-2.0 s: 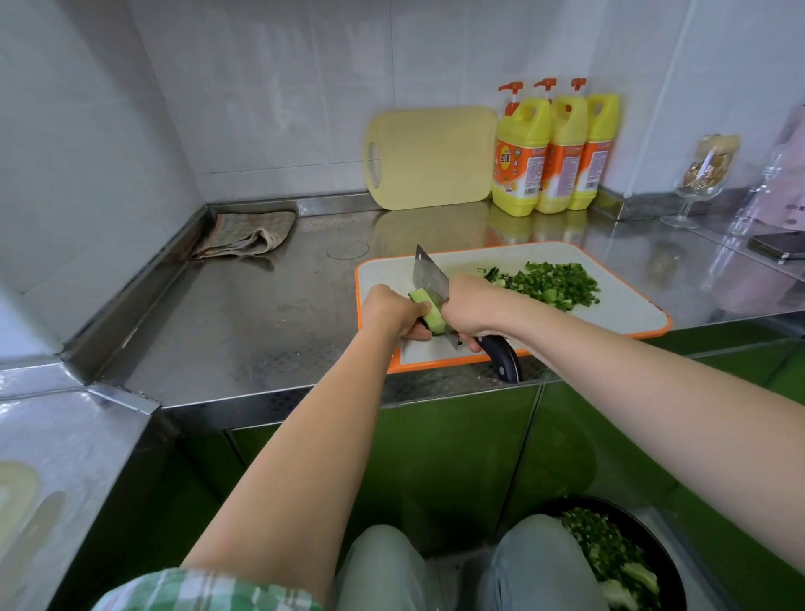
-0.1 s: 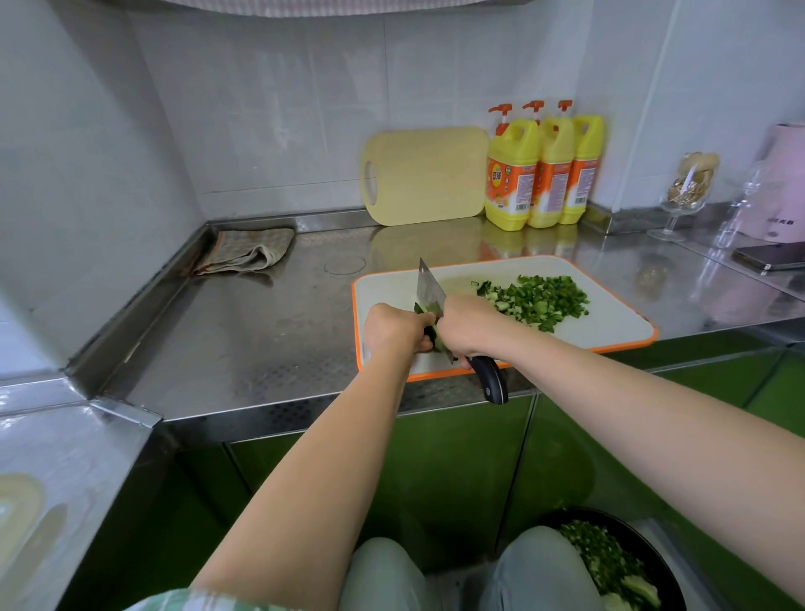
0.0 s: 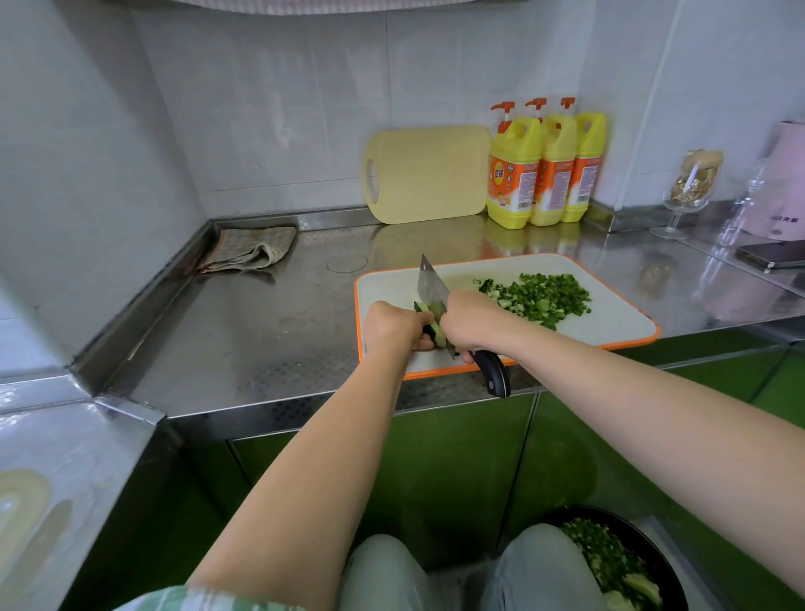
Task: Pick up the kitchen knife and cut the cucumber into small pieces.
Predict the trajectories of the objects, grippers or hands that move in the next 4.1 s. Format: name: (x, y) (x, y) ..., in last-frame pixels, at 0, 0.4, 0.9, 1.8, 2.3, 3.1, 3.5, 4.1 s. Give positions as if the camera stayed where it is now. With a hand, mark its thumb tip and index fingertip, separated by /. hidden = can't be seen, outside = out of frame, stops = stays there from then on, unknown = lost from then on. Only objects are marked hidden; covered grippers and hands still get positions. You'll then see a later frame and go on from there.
left hand: (431, 322)/(422, 330) (419, 321)/(411, 329) (422, 321)/(410, 325) (422, 321)/(408, 323) (421, 321)/(408, 317) (420, 326)/(409, 321) (421, 316)/(421, 340) (411, 329)/(401, 333)
right hand: (456, 334)/(453, 341) (474, 318)/(469, 330) (468, 325)/(458, 338) (471, 308)/(462, 317) (464, 321)/(459, 331) (459, 337)/(453, 337) (466, 328)/(459, 336) (463, 319)/(454, 330)

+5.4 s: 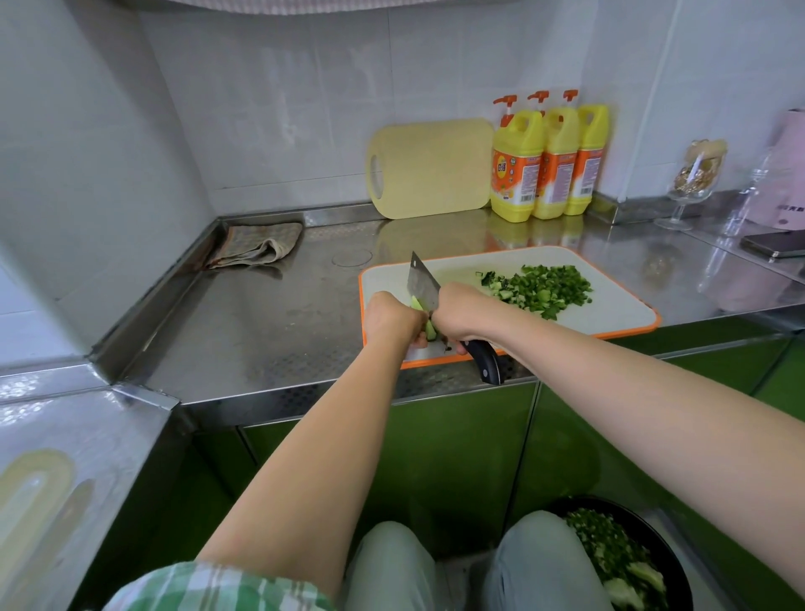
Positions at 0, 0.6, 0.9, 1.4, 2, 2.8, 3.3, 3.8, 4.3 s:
steel cleaver with black handle: (428, 291) (455, 288) (438, 294) (425, 298) (422, 298) (453, 243) (491, 245) (488, 254) (468, 269)
green cucumber piece: (425, 321) (418, 324) (423, 324) (418, 320) (418, 322) (424, 319) (452, 317) (455, 314) (430, 301)
left hand: (412, 322)/(415, 323) (412, 312)/(404, 320) (412, 334)/(409, 333) (416, 331)/(408, 331) (415, 328)/(409, 330) (416, 328)/(413, 310) (425, 332)/(467, 297) (443, 321)/(456, 295) (428, 309)/(412, 285)
right hand: (450, 336)/(445, 338) (483, 313)/(474, 318) (467, 327)/(459, 334) (461, 305)/(457, 314) (462, 323)/(457, 321) (467, 254)/(468, 255) (503, 259)/(499, 267) (503, 270)/(501, 280) (487, 278)/(489, 289)

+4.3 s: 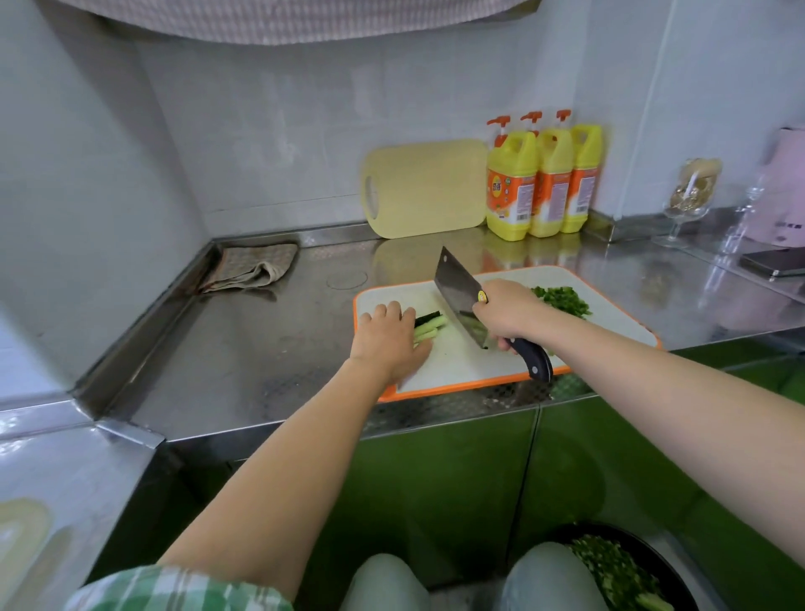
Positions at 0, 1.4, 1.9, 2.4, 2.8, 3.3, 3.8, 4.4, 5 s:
steel cleaver with black handle: (463, 295) (467, 307) (456, 305) (459, 296) (450, 306) (449, 305) (449, 299) (440, 303) (441, 306)
left hand: (423, 334)/(406, 309) (427, 333)/(411, 303) (425, 333)/(422, 341) (425, 332)/(424, 324) stops
right hand: (482, 304)/(485, 315) (497, 321)/(497, 332) (493, 326)/(489, 334) (485, 312)/(484, 317) (482, 332)/(478, 336) (487, 328)/(484, 340) (477, 317)/(475, 328) (464, 332)/(460, 337) (475, 330)/(470, 339)

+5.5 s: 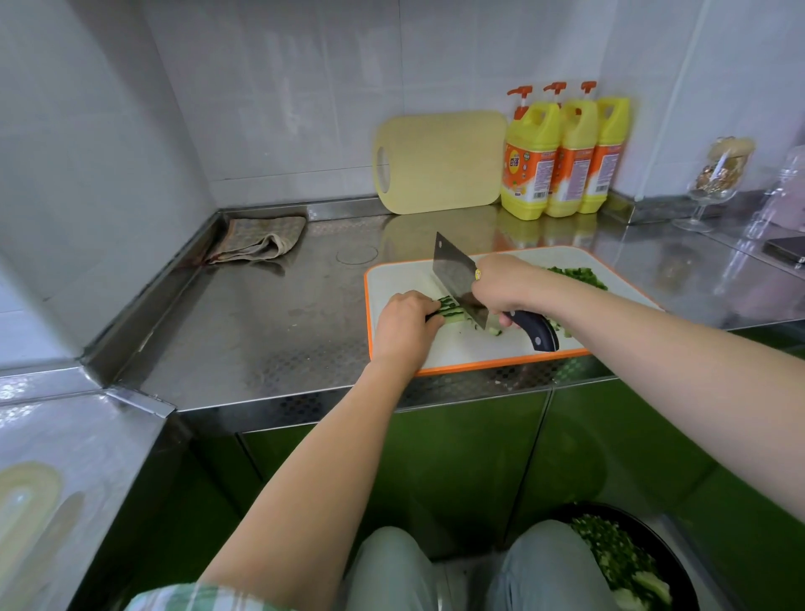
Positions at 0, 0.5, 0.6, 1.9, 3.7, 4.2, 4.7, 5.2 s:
left hand: (438, 314)/(437, 304) (438, 313)/(437, 302) (438, 313)/(437, 300) (437, 313)/(435, 308) (427, 307)/(423, 323) stops
right hand: (484, 290)/(483, 301) (489, 319)/(486, 324) (490, 304)/(486, 308) (491, 297)/(488, 306) (489, 309)/(483, 320) unknown

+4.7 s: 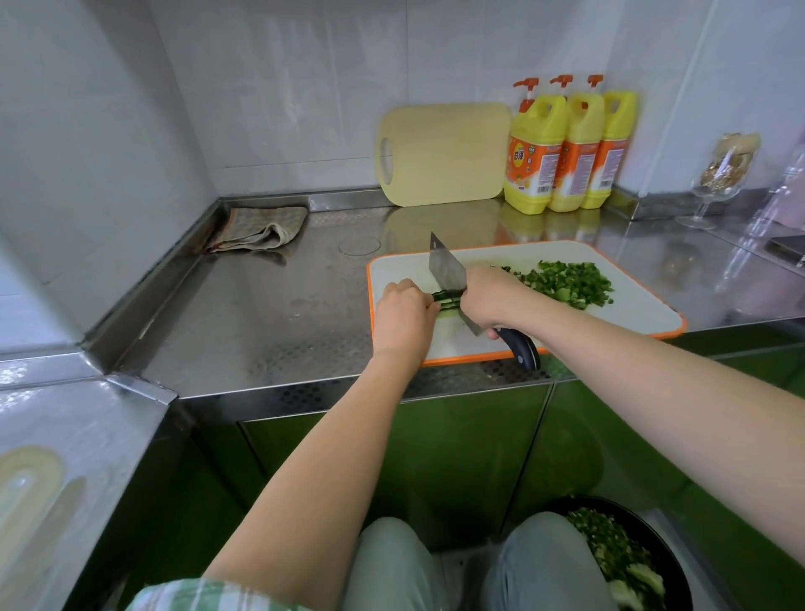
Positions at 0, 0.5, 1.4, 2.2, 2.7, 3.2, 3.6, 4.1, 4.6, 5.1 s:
right hand: (471, 295)/(471, 304) (484, 299)/(481, 309) (491, 300)/(485, 310) (469, 297)/(472, 302) (482, 289)/(476, 296) (473, 299)/(471, 311) (468, 298)/(466, 303) (471, 297)/(469, 310) (472, 289)/(466, 295) (476, 298)/(473, 308)

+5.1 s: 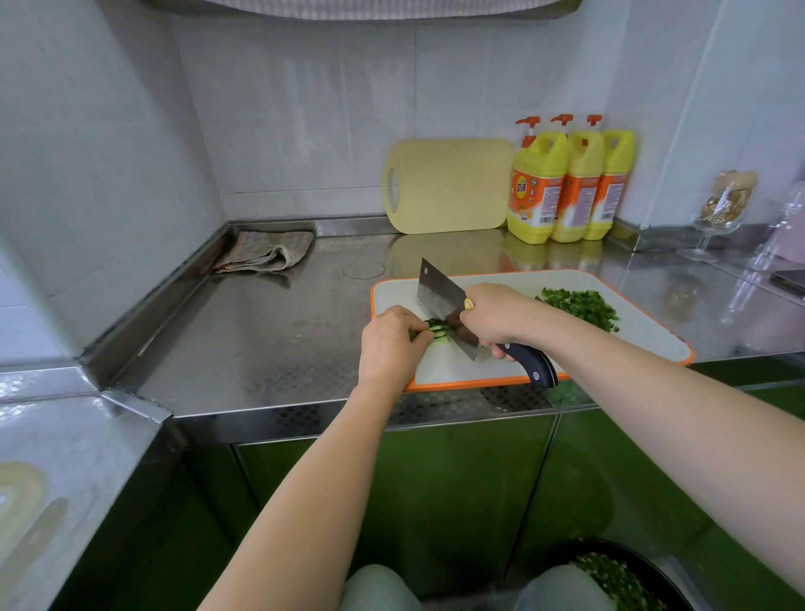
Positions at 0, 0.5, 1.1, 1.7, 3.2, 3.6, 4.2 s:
steel cleaver with black handle: (447, 304) (438, 304) (442, 305) (445, 295) (428, 306) (465, 304) (475, 303)
green cucumber piece: (435, 330) (434, 331) (425, 332) (428, 332) (424, 334) (451, 332) (447, 333)
left hand: (427, 326)/(426, 328) (427, 328)/(426, 331) (422, 333)/(420, 321) (418, 329)/(421, 321) (427, 336)/(424, 334) (448, 334)/(450, 332) (428, 337)/(431, 328)
right hand: (480, 322)/(477, 332) (464, 326)/(460, 337) (473, 322)/(468, 330) (467, 312)/(463, 319) (443, 328)/(444, 330) (487, 326)/(490, 334) (500, 332)/(495, 339)

